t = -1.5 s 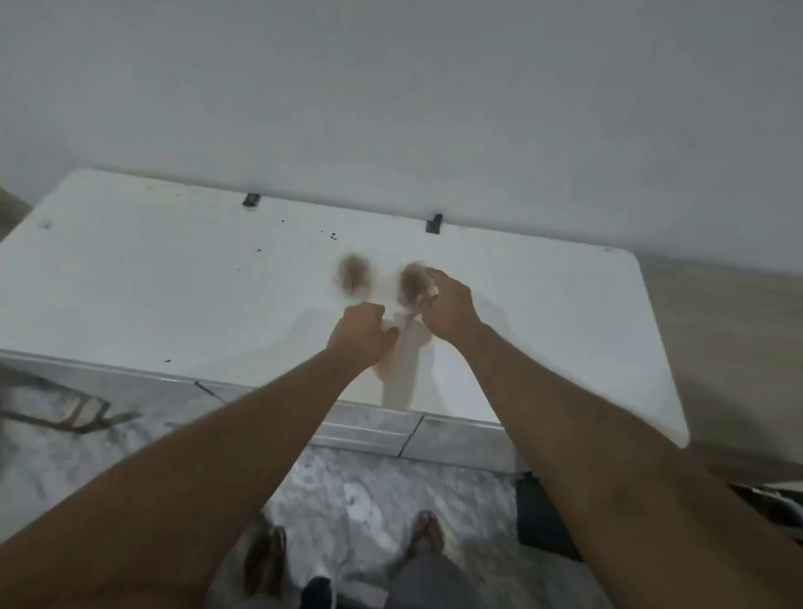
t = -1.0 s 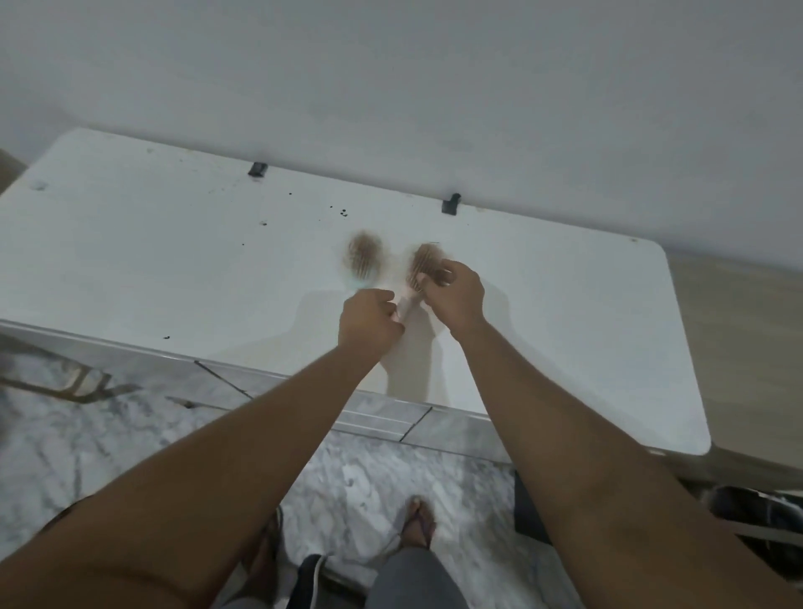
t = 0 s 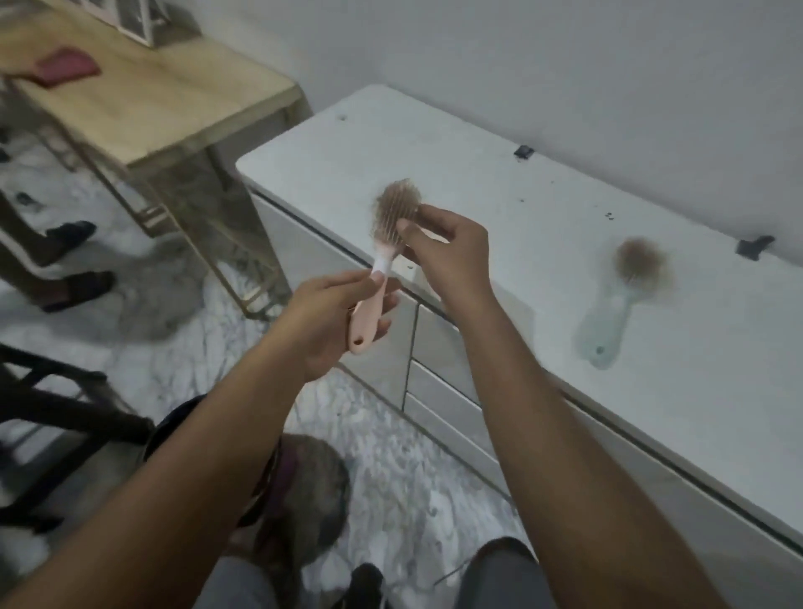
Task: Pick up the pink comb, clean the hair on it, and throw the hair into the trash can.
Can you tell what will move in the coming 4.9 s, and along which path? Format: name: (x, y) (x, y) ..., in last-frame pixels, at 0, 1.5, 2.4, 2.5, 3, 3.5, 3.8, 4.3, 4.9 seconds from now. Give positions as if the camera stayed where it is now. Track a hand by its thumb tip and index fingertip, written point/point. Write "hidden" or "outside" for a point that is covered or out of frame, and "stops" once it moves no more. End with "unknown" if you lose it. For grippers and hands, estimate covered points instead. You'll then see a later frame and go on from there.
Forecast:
pink hairbrush: (385, 255) (217, 483) (154, 488) (157, 481) (171, 482) (130, 492) (158, 485) (162, 483) (187, 499)
clump of brown hair: (397, 207) (208, 450) (172, 445) (199, 446) hidden hidden hidden hidden hidden
left hand: (382, 284)/(392, 283) (216, 503)/(228, 489) (161, 499)/(172, 489) (162, 492)/(169, 481) (173, 496)/(176, 483) (140, 502)/(149, 491) (162, 500)/(167, 486) (165, 498)/(170, 485) (186, 515)/(190, 499)
right hand: (402, 226)/(412, 215) (224, 452)/(224, 444) (182, 424)/(184, 426) (212, 444)/(210, 430) (178, 456)/(184, 454) (237, 459)/(242, 460) (180, 454)/(184, 421) (183, 439)/(187, 449) (214, 451)/(224, 459)

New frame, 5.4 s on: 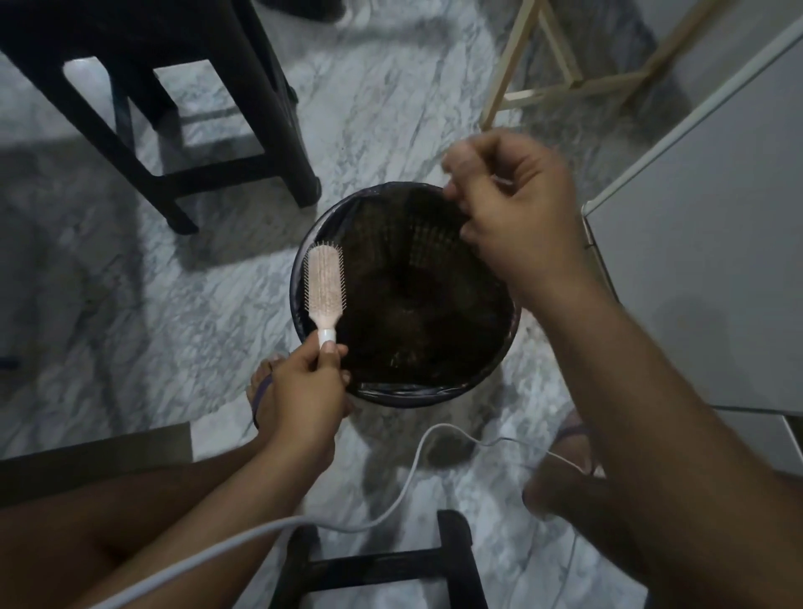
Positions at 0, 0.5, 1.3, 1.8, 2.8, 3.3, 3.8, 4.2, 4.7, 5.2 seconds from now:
pink hairbrush: (326, 319) (355, 294) (365, 305) (374, 299) (369, 292) (386, 305) (384, 299) (385, 311) (375, 319) (364, 296)
left hand: (329, 341)/(348, 338) (357, 317)/(374, 302) (369, 333)/(375, 309) (376, 330)/(383, 299) (372, 326)/(376, 293) (390, 341)/(398, 299) (386, 340)/(393, 297) (386, 348)/(395, 304) (379, 355)/(395, 329) (369, 336)/(377, 297)
right hand: (460, 145)/(448, 173) (454, 273)/(451, 233) (460, 158)/(458, 171) (388, 271)/(391, 254) (395, 248)/(433, 205) (402, 248)/(411, 256) (462, 235)/(438, 218) (396, 255)/(408, 231) (437, 197)/(433, 213) (431, 285)/(428, 253)

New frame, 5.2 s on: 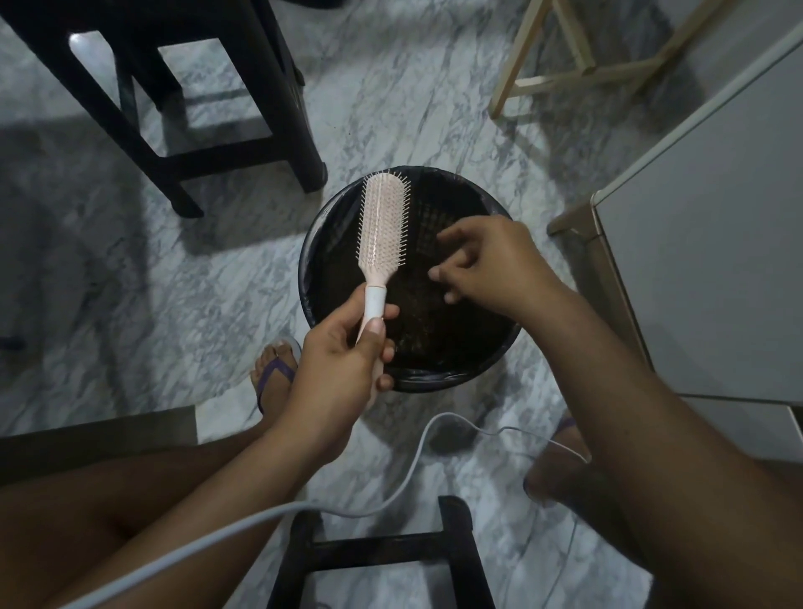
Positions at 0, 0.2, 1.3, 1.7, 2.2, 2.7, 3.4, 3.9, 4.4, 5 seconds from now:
pink hairbrush: (376, 279) (387, 283) (391, 294) (390, 314) (402, 300) (404, 316) (404, 309) (386, 293) (400, 303) (389, 292)
left hand: (381, 319)/(389, 279) (388, 323)/(396, 282) (394, 330)/(401, 290) (394, 347)/(410, 311) (408, 338)/(423, 296) (405, 353)/(424, 315) (398, 348)/(410, 300) (394, 330)/(408, 293) (394, 345)/(400, 291) (394, 333)/(406, 290)
right hand: (442, 270)/(440, 238) (411, 278)/(411, 210) (408, 233)/(415, 211) (418, 237)/(417, 242) (397, 239)/(409, 201) (452, 213)/(445, 226) (419, 242)/(431, 212) (477, 171)/(465, 183) (422, 221)/(429, 208) (496, 141)/(477, 186)

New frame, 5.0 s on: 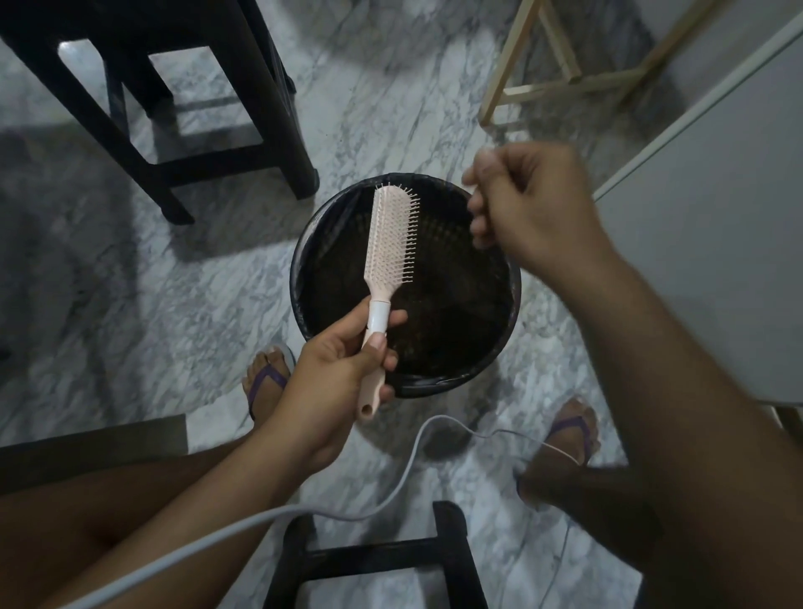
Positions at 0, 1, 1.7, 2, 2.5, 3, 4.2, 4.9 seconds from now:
pink hairbrush: (380, 298) (383, 291) (386, 300) (392, 301) (387, 298) (396, 295) (392, 294) (403, 316)
left hand: (385, 338)/(396, 296) (391, 333)/(407, 291) (391, 335)/(404, 298) (398, 338)/(411, 296) (393, 339)/(404, 293) (403, 337)/(416, 292) (397, 333)/(415, 297) (410, 355)/(421, 313)
right hand: (482, 149)/(465, 193) (420, 237)/(429, 231) (429, 158)/(425, 171) (418, 251)/(414, 234) (404, 247)/(411, 239) (434, 232)/(410, 239) (448, 193)/(436, 200) (464, 184)/(452, 190)

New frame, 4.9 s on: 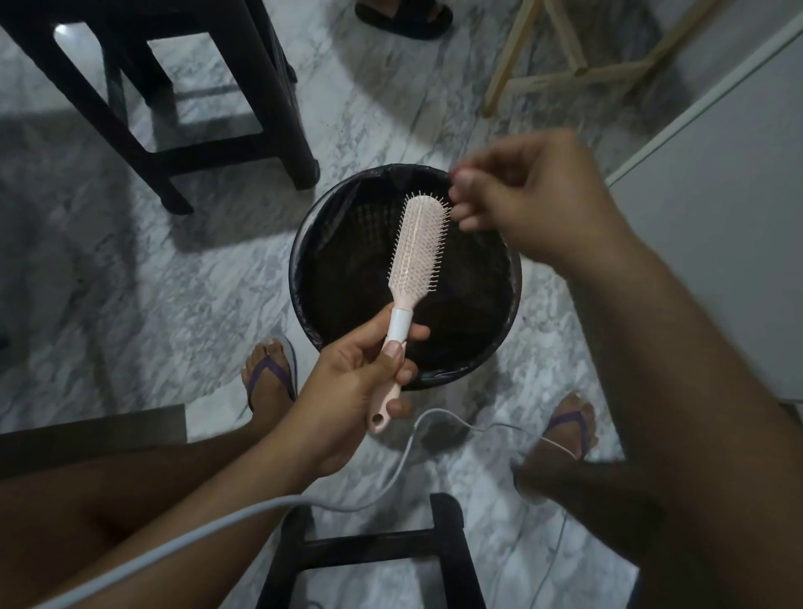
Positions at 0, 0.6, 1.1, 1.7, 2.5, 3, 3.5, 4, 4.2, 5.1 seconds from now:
pink hairbrush: (403, 309) (410, 316) (396, 319) (412, 329) (384, 309) (392, 314) (393, 309) (382, 296) (384, 296) (389, 306)
left hand: (409, 348)/(421, 306) (412, 366)/(424, 314) (402, 364)/(410, 315) (411, 369)/(431, 335) (393, 348)/(404, 305) (399, 353)/(413, 310) (394, 350)/(404, 302) (387, 338)/(398, 294) (391, 337)/(405, 297) (399, 344)/(412, 307)
right hand: (466, 175)/(454, 181) (443, 191)/(436, 205) (377, 250)/(398, 190) (458, 157)/(462, 172) (412, 235)/(405, 239) (411, 232)/(422, 252) (410, 260)/(422, 275) (482, 128)/(468, 157) (425, 223)/(420, 221) (411, 234)/(410, 241)

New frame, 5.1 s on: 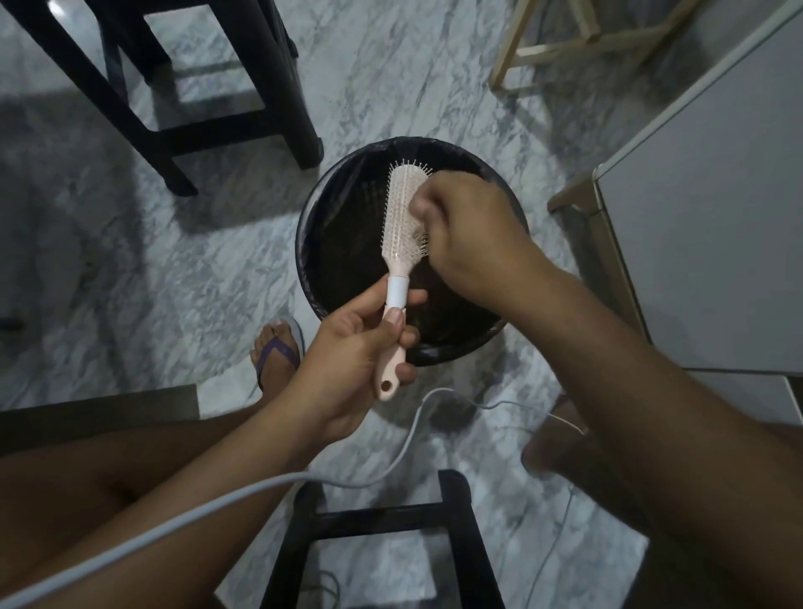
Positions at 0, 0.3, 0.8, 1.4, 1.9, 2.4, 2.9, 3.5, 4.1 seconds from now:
left hand: (408, 315)/(421, 278) (405, 312)/(418, 274) (405, 307)/(414, 262) (408, 311)/(422, 270) (401, 307)/(417, 271) (401, 310)/(417, 274) (407, 314)/(425, 273) (409, 311)/(427, 273) (400, 303)/(418, 278)
right hand: (420, 202)/(418, 210) (422, 230)/(417, 233) (420, 210)/(423, 220) (418, 227)/(415, 210) (494, 132)/(475, 143) (454, 178)/(454, 188) (415, 236)/(419, 244) (440, 228)/(433, 225) (469, 196)/(470, 205)

